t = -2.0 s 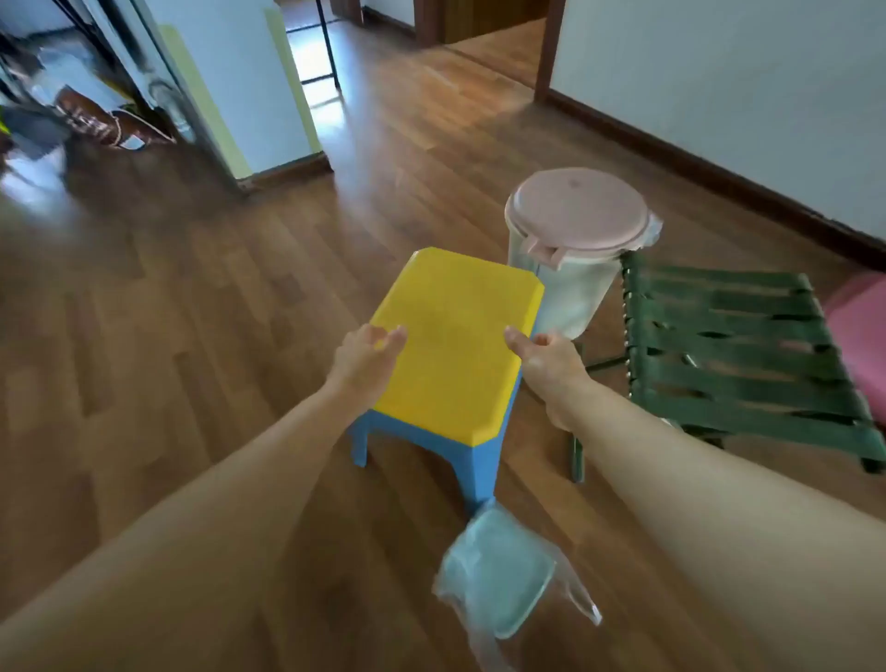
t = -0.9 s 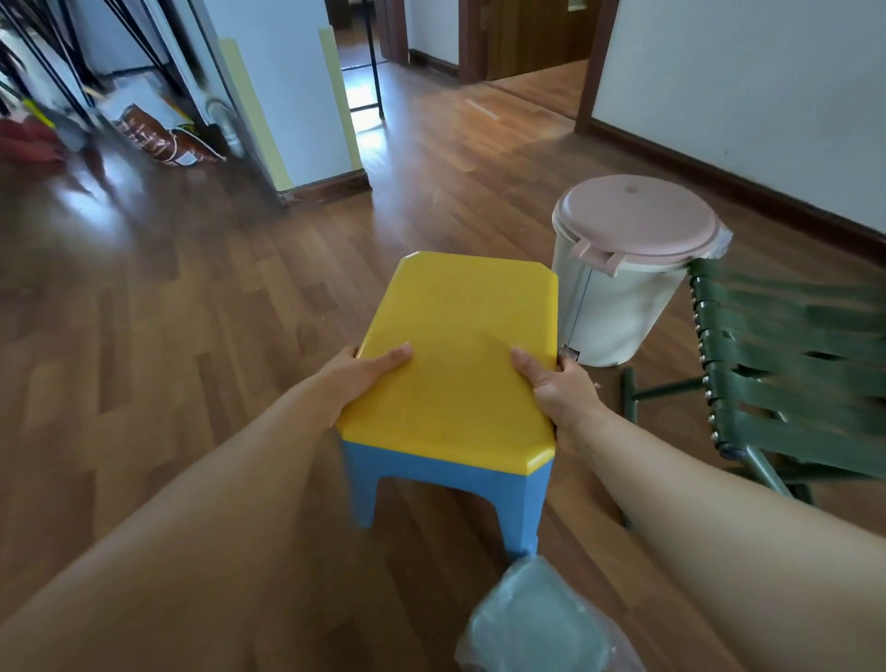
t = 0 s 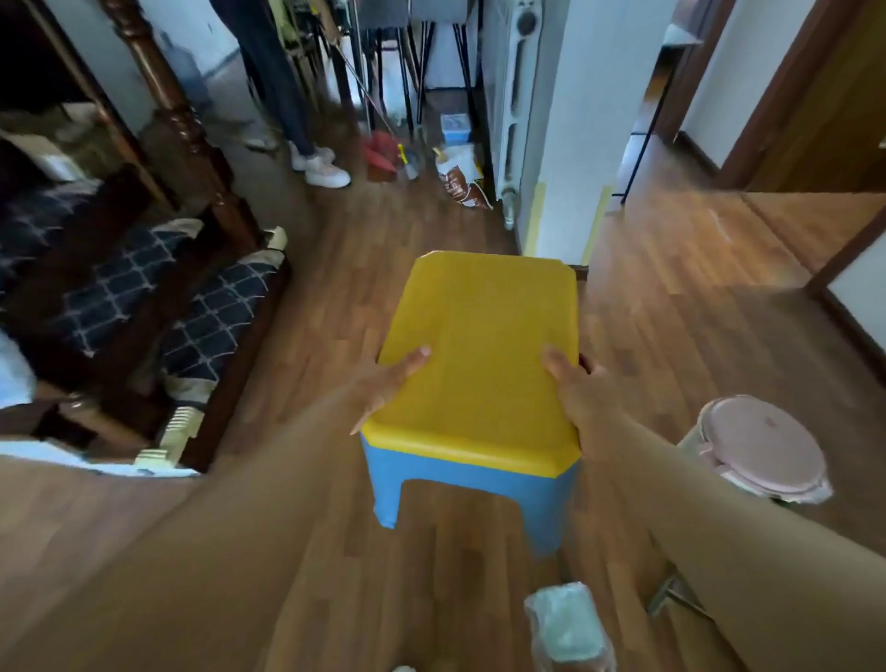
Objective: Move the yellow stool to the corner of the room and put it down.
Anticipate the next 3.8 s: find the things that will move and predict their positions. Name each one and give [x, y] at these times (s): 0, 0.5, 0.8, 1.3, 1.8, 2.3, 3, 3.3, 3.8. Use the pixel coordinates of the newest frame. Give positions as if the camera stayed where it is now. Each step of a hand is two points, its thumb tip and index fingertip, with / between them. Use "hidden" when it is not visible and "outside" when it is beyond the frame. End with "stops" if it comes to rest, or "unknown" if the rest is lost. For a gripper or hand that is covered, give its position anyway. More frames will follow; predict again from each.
yellow stool with blue legs: [478, 377] [214, 414] outside outside outside outside outside outside outside
left hand: [430, 343]/[406, 343] [56, 404]/[24, 431] outside unknown
right hand: [542, 347]/[560, 349] [274, 323]/[315, 323] outside/[6, 419] outside outside outside outside outside outside

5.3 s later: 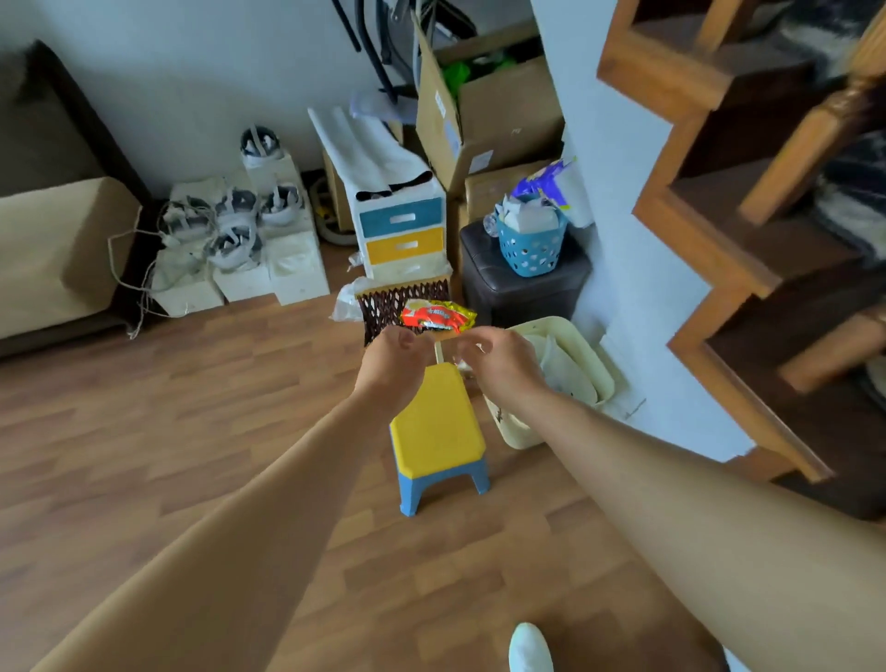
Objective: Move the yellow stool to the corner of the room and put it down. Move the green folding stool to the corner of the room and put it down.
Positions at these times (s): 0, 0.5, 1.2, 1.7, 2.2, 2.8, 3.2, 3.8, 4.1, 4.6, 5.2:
left hand: [427, 334]/[423, 351] [800, 495]/[769, 522] unknown
right hand: [463, 336]/[456, 332] [857, 533]/[827, 532] unknown

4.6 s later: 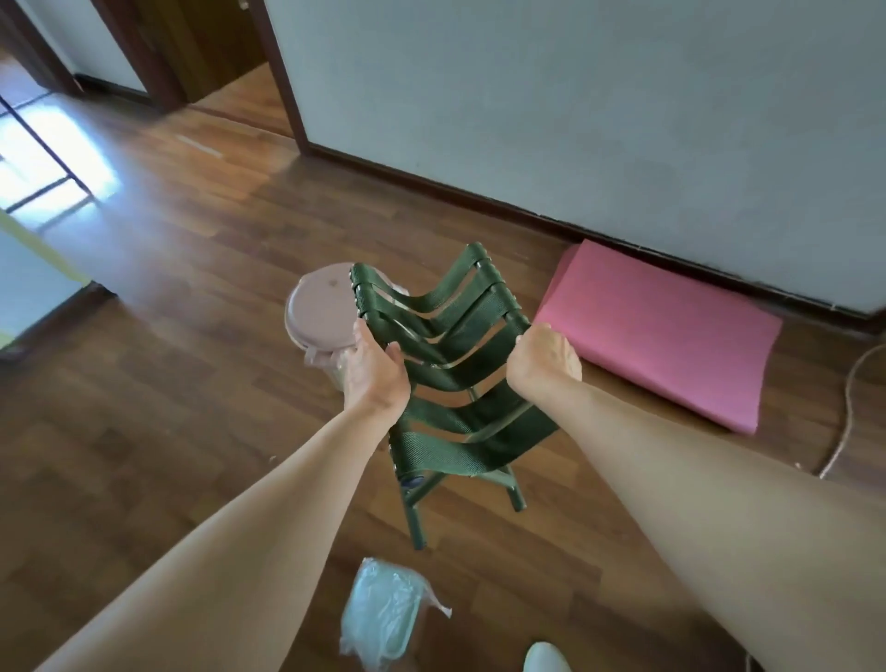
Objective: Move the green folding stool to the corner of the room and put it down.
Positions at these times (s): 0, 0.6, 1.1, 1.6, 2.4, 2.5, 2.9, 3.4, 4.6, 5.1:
green folding stool: [450, 374] [68, 385] hidden hidden hidden hidden hidden hidden hidden hidden
left hand: [387, 340]/[362, 318] outside unknown
right hand: [525, 353]/[531, 343] [75, 185]/[138, 247] unknown

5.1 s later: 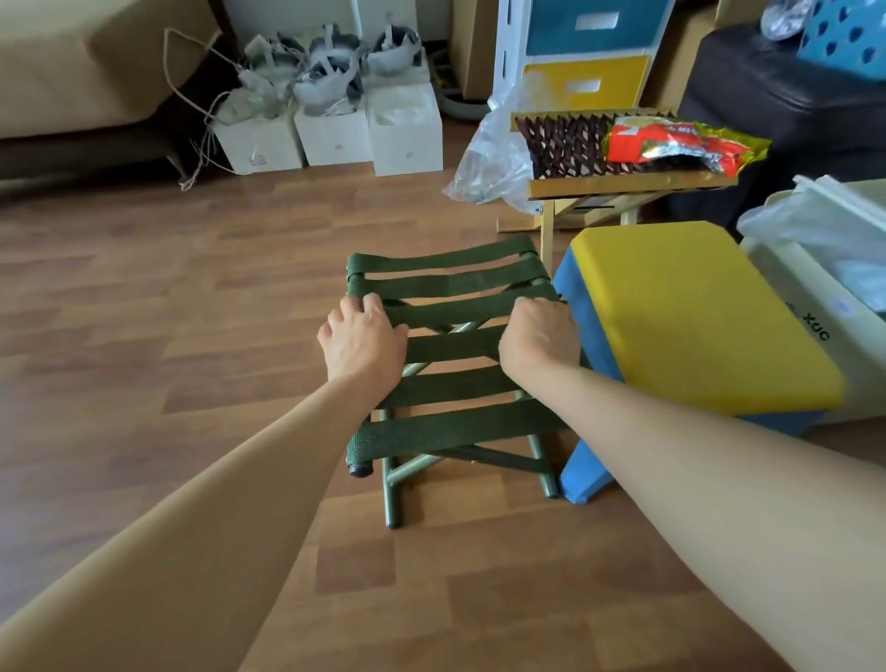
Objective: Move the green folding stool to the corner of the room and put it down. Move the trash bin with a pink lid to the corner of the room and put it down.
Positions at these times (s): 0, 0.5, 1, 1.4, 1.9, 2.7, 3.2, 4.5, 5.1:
left hand: [398, 320]/[372, 307] [426, 109]/[409, 114] unknown
right hand: [527, 329]/[528, 315] [558, 134]/[552, 139] unknown

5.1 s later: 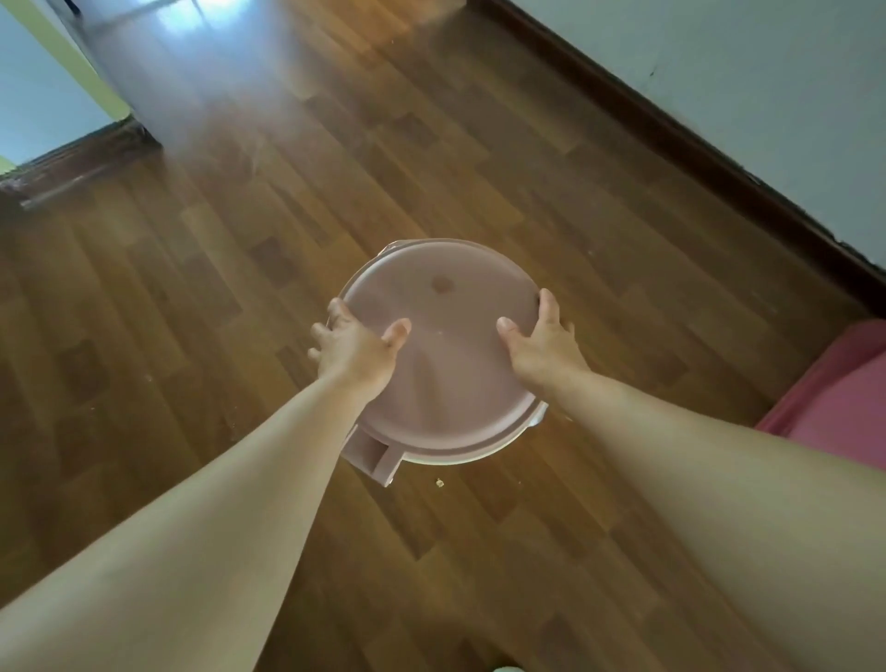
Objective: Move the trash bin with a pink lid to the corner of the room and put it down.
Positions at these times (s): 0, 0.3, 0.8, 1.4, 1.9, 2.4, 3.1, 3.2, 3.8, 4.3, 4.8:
trash bin with pink lid: [440, 352] [441, 370] [298, 325] hidden hidden hidden hidden hidden hidden hidden hidden
left hand: [402, 316]/[332, 300] [414, 339]/[321, 307] [26, 258]/outside unknown
right hand: [502, 314]/[545, 285] [481, 334]/[545, 283] [213, 205]/[398, 23] unknown

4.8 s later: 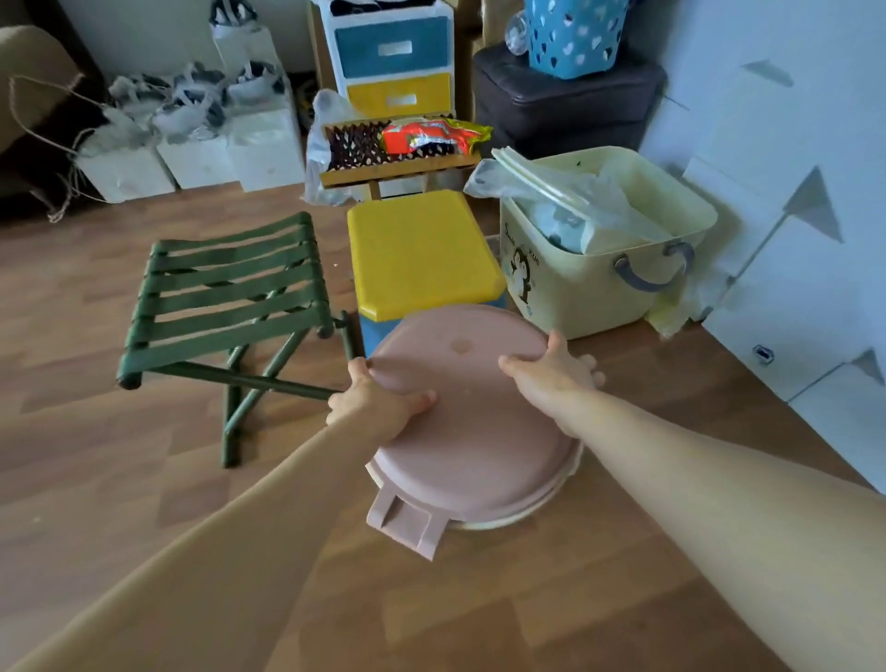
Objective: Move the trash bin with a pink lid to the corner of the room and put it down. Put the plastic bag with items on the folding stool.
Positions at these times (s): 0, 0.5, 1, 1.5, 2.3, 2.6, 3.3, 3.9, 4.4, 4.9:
trash bin with pink lid: [468, 418] [469, 408] [461, 446] [461, 446] [461, 446] hidden hidden hidden hidden hidden
left hand: [436, 387]/[367, 363] [437, 371]/[375, 355] [417, 242]/[382, 232] unknown
right hand: [503, 354]/[555, 329] [508, 345]/[530, 322] [475, 241]/[492, 229] unknown

